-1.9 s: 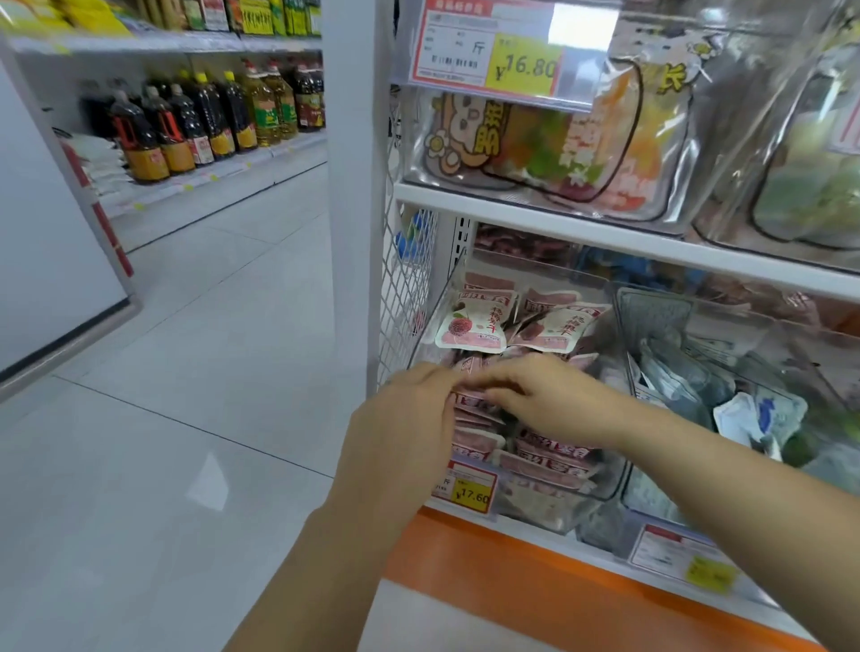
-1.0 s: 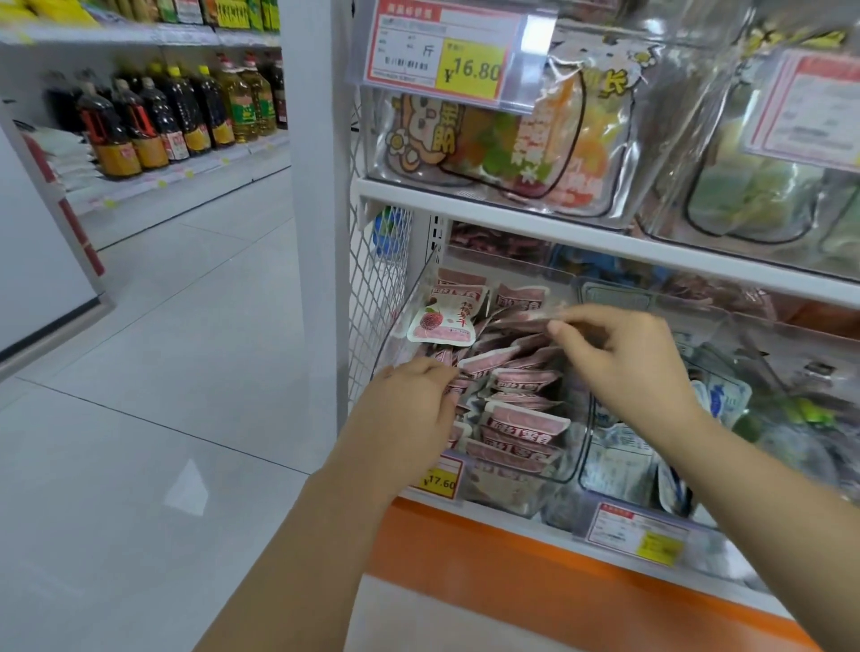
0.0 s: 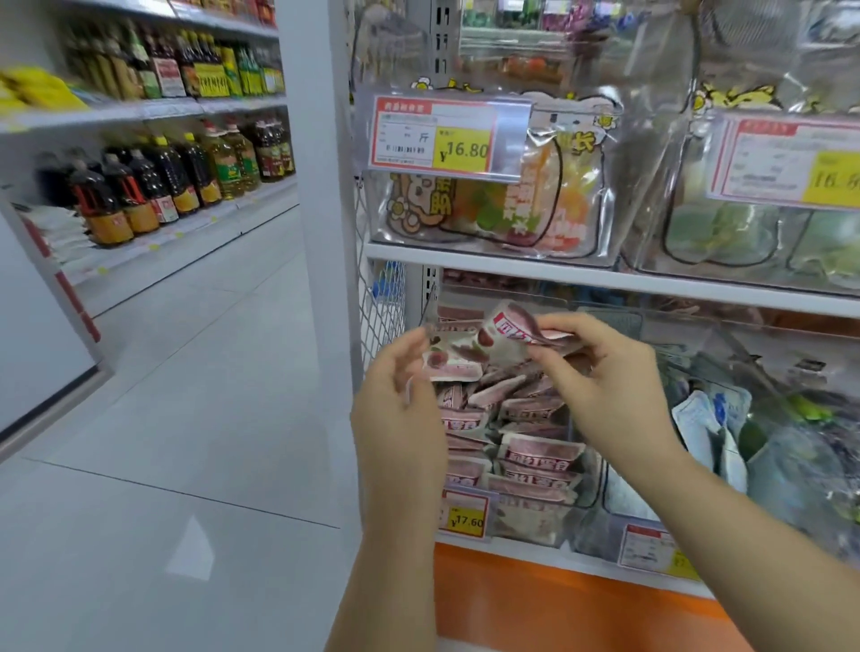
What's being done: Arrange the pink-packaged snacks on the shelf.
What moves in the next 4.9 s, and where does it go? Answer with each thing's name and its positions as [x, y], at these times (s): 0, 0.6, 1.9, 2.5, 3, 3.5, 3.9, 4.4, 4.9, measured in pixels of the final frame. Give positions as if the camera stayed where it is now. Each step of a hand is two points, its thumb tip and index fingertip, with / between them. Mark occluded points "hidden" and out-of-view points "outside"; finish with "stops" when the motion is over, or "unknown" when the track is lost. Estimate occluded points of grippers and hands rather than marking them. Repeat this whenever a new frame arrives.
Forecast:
pink and white dried bayberry packet: [517, 336] [462, 397] hidden hidden hidden hidden hidden hidden hidden
pink and white dried bayberry packet: [453, 358] [453, 358] [466, 344] [493, 354] [407, 366] [388, 349] [396, 346] [447, 404] [515, 369]
pink and white dried bayberry packet: hidden hidden hidden hidden [473, 369] [452, 379] [486, 345] [581, 442] [570, 405]
left hand: [422, 365]/[430, 316] [433, 396]/[454, 356] [491, 355]/[445, 338] [507, 358]/[508, 345] [414, 392]/[408, 363] [401, 378]/[392, 340] [406, 372]/[395, 335] [456, 401]/[461, 382] [580, 441]/[568, 404]
right hand: [526, 347]/[527, 325] [460, 400]/[441, 390] [564, 366]/[542, 357] [550, 353]/[532, 338] [515, 375]/[499, 367] [451, 384]/[455, 370] [522, 329]/[506, 326] [606, 374]/[598, 377] [603, 366]/[600, 364]

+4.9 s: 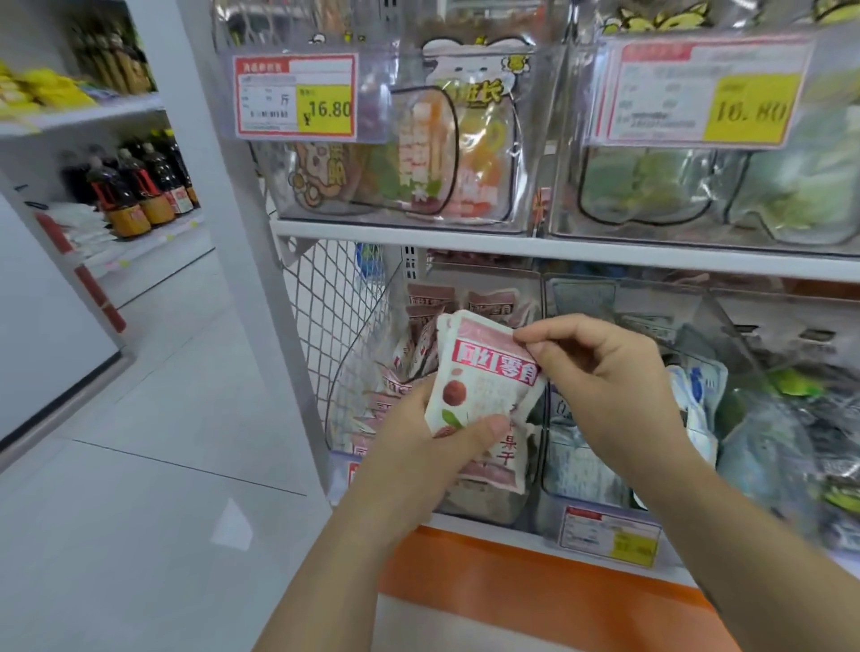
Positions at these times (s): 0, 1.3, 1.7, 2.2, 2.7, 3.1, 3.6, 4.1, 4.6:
pink and white dried bayberry packet: [445, 347] [278, 298] [280, 296] [284, 293] stops
pink and white dried bayberry packet: [486, 383] [306, 324] [303, 327] [310, 325] stops
pink and white dried bayberry packet: hidden [346, 339] [372, 343] [338, 345] [315, 370] [319, 365] [319, 365] [319, 365] hidden
pink and white dried bayberry packet: hidden hidden hidden hidden hidden [408, 333] [424, 329] [402, 362] [418, 368]
left hand: [503, 421]/[496, 382] [337, 337]/[276, 288] [336, 345]/[275, 288] [341, 344]/[282, 288] stops
right hand: [531, 342]/[515, 340] [412, 339]/[431, 350] [431, 333]/[420, 316] [435, 328]/[408, 332] [389, 372]/[413, 390] [395, 316]/[397, 325] [439, 321]/[424, 330] [406, 341]/[406, 360] [394, 358]/[383, 351]

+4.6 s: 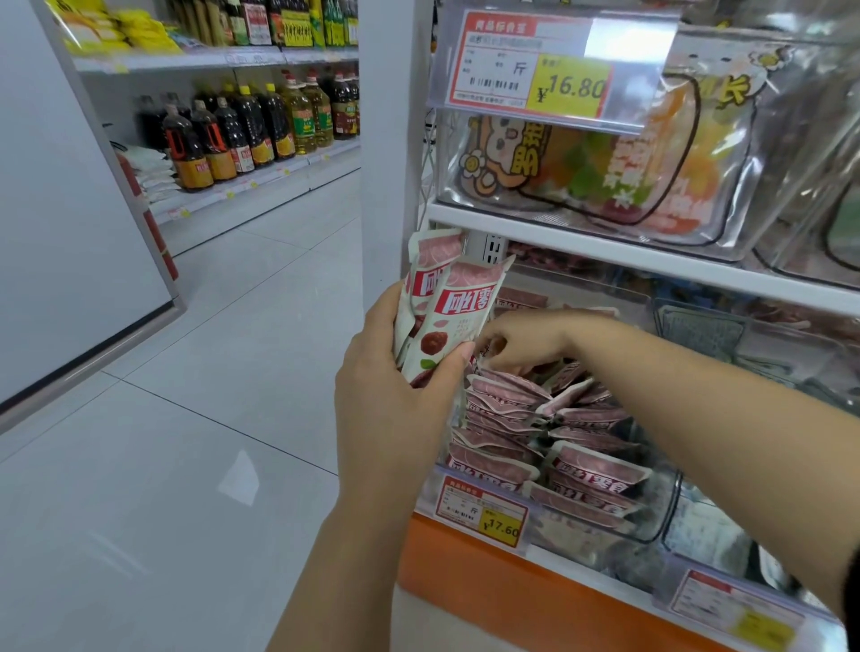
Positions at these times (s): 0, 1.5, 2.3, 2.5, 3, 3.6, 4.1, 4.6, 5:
pink and white dried bayberry packet: [426, 282] [423, 284] [422, 283] [427, 283] [426, 283] [435, 285] [449, 285] [438, 286] [440, 283]
pink and white dried bayberry packet: [451, 323] [449, 328] [449, 325] [455, 325] [454, 325] [462, 327] [475, 328] [464, 328] [466, 326]
pink and white dried bayberry packet: hidden hidden hidden [551, 346] [518, 334] [518, 343] [518, 343] hidden hidden
left hand: [475, 345]/[418, 276] [470, 352]/[426, 279] [472, 349]/[432, 288] [476, 348]/[427, 280] [477, 349]/[428, 281] [482, 350]/[429, 283] [495, 348]/[443, 282] [485, 351]/[442, 282] [489, 347]/[451, 284]
right hand: [483, 363]/[467, 352] [534, 309]/[537, 313] [538, 316]/[523, 320] [582, 338]/[554, 337] [521, 303]/[533, 310] [547, 379]/[550, 387] [545, 366]/[537, 355] [528, 324]/[535, 320] [537, 371]/[548, 362]

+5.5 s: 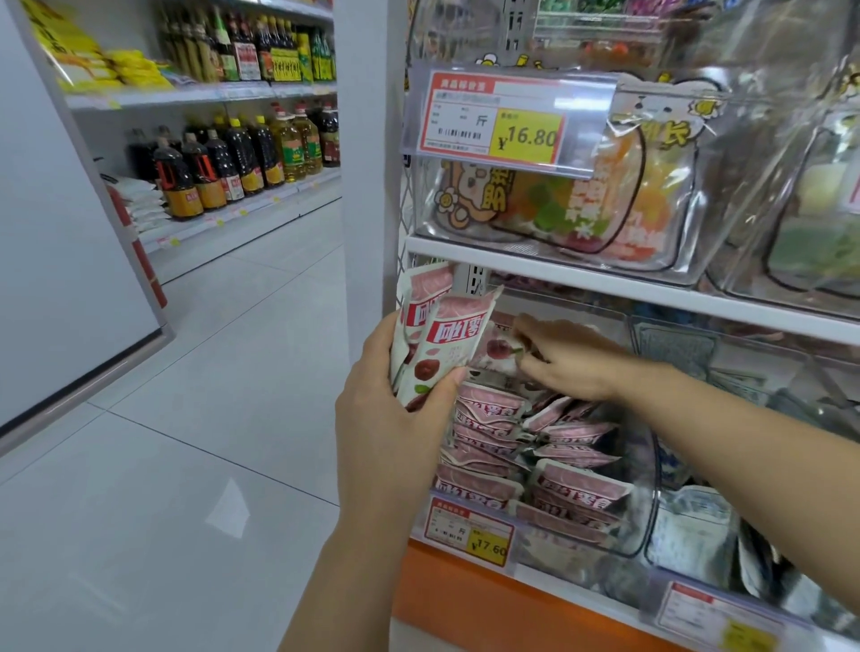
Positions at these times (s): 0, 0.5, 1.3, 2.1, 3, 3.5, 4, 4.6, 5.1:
pink and white dried bayberry packet: [418, 312] [418, 311] [429, 314] [437, 315] hidden hidden hidden hidden hidden
pink and white dried bayberry packet: [445, 351] [445, 351] [457, 353] [462, 354] [727, 437] [777, 410] [749, 403] stops
pink and white dried bayberry packet: [500, 351] [496, 371] [501, 379] [504, 382] hidden hidden hidden hidden hidden
pink and white dried bayberry packet: hidden hidden hidden hidden hidden hidden [553, 372] [548, 350] [588, 364]
left hand: [466, 372]/[422, 309] [465, 371]/[417, 308] [476, 376]/[434, 312] [483, 374]/[443, 313] [717, 453]/[729, 428] [577, 378]/[565, 370] [561, 355]/[540, 375] [539, 300]/[528, 319] [557, 346]/[578, 332]
right hand: [512, 357]/[516, 345] [509, 364]/[525, 368] [516, 367]/[510, 355] [567, 364]/[552, 361] [716, 425]/[704, 395] [782, 384]/[781, 381] [758, 377]/[752, 370] [755, 375]/[757, 369] [757, 380]/[761, 374]

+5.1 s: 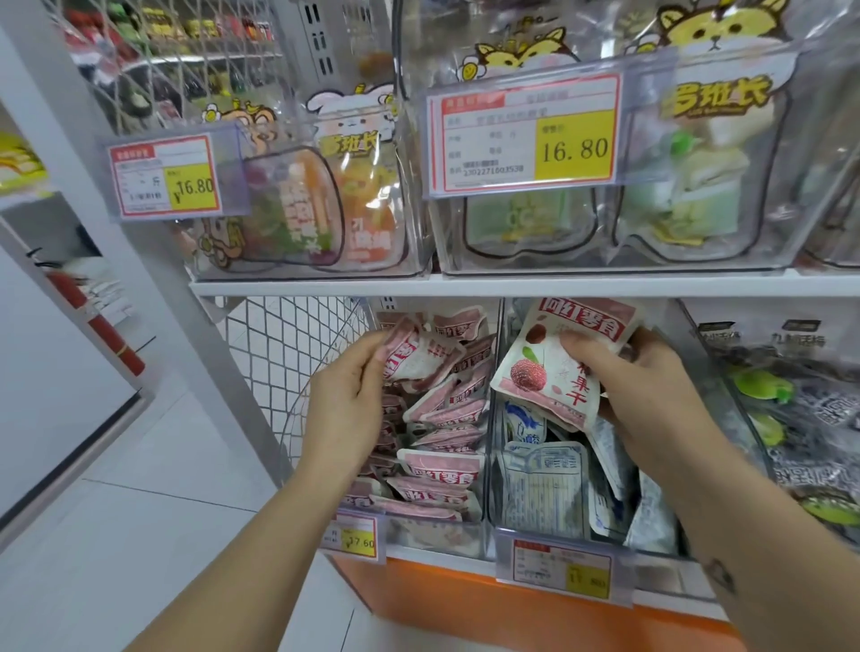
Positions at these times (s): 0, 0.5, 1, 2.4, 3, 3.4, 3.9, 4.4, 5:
pink and white dried bayberry packet: [562, 360] [557, 358] [579, 359] [566, 360] [555, 370] stops
pink and white dried bayberry packet: [417, 354] [455, 353] hidden hidden hidden hidden hidden hidden hidden
pink and white dried bayberry packet: hidden hidden hidden hidden [447, 439] [459, 435] [457, 413] [452, 412] hidden
pink and white dried bayberry packet: hidden hidden hidden [441, 467] [441, 467] [441, 467] [441, 467] [455, 469] [453, 483]
left hand: [381, 344]/[402, 326] [451, 351]/[465, 332] [437, 376]/[423, 385] [450, 363]/[452, 363] [443, 375]/[461, 362] [449, 424]/[464, 409] [451, 373]/[454, 366] [448, 468]/[451, 461] [446, 470]/[462, 454]
right hand: [560, 335]/[569, 327] [550, 334]/[561, 326] [575, 328]/[591, 325] [561, 332]/[572, 324] [551, 347]/[566, 333] stops

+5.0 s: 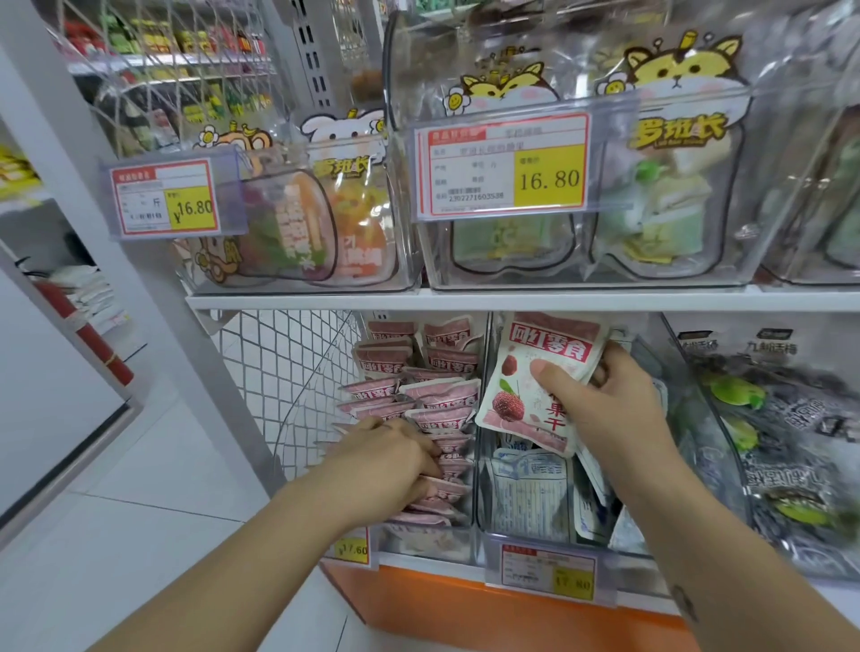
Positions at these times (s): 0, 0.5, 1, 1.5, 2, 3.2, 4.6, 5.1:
pink and white dried bayberry packet: [540, 379] [536, 382] [534, 382] [537, 380] [545, 378] [554, 375] [534, 378] [418, 449]
pink and white dried bayberry packet: [443, 489] [439, 459] [441, 455] hidden hidden hidden hidden hidden
pink and white dried bayberry packet: hidden hidden [425, 515] [432, 489] [412, 512] [412, 512] [412, 512] hidden
left hand: [436, 477]/[452, 461] [435, 438]/[417, 452] [421, 521]/[433, 478] [439, 461]/[436, 429] [440, 370]/[446, 366] [444, 387]/[460, 375] [462, 343]/[473, 341] [426, 480]/[404, 430]
right hand: [535, 361]/[552, 347] [530, 362]/[545, 344] [528, 366]/[545, 349] [529, 362]/[543, 346] [541, 356]/[555, 344] [546, 354]/[558, 340] [526, 360]/[543, 343] [397, 448]/[415, 407]

